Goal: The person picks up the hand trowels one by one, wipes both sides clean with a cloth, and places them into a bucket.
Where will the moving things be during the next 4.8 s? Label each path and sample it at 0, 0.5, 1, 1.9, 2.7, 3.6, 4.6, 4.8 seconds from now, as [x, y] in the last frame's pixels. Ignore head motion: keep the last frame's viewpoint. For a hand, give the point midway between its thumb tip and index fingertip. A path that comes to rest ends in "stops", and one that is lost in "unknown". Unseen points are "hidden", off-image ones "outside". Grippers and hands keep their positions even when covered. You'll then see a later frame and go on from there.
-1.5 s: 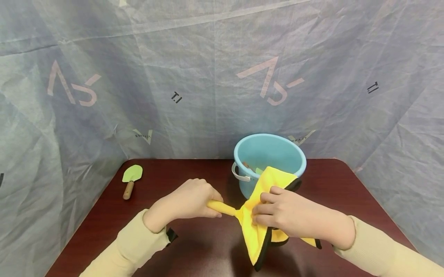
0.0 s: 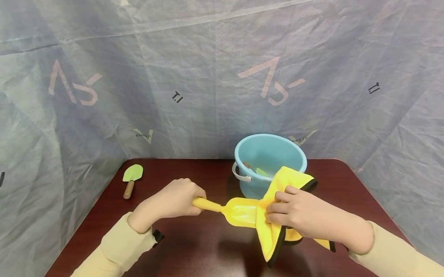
yellow plastic trowel: [226, 210] [220, 208] [212, 202] [224, 207] [228, 205] [231, 208] stops
yellow cloth with black trim: [283, 210] [288, 212] [295, 207] [285, 200] [261, 206] [262, 212] [266, 211] [268, 210]
left hand: [197, 208] [193, 208] [185, 207] [198, 209] [206, 206] [210, 208] [206, 207] unknown
right hand: [271, 219] [279, 218] [289, 211] [279, 193] [254, 206] [253, 216] [257, 216] [259, 215]

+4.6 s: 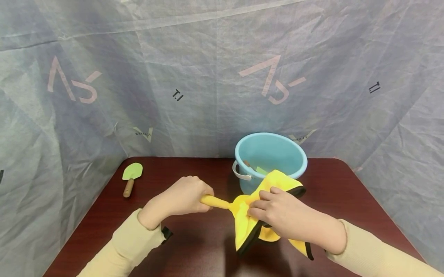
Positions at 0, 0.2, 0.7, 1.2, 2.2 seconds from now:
yellow plastic trowel: [233, 206] [232, 206] [229, 207] [226, 206] [220, 203]
yellow cloth with black trim: [267, 209] [268, 209] [274, 210] [280, 211] [292, 214]
right hand: [258, 214] [260, 214] [265, 216] [271, 218] [284, 219]

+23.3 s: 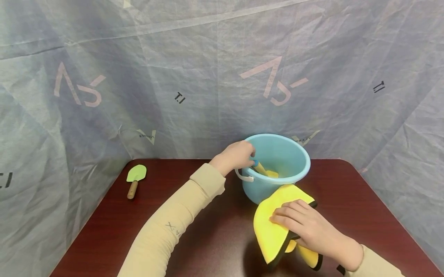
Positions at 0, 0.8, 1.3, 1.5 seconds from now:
yellow cloth with black trim: [281, 221] [289, 224] [302, 221] [306, 220]
left hand: [254, 161] [220, 163] [179, 172] [165, 176]
right hand: [277, 226] [289, 222] [310, 221] [313, 222]

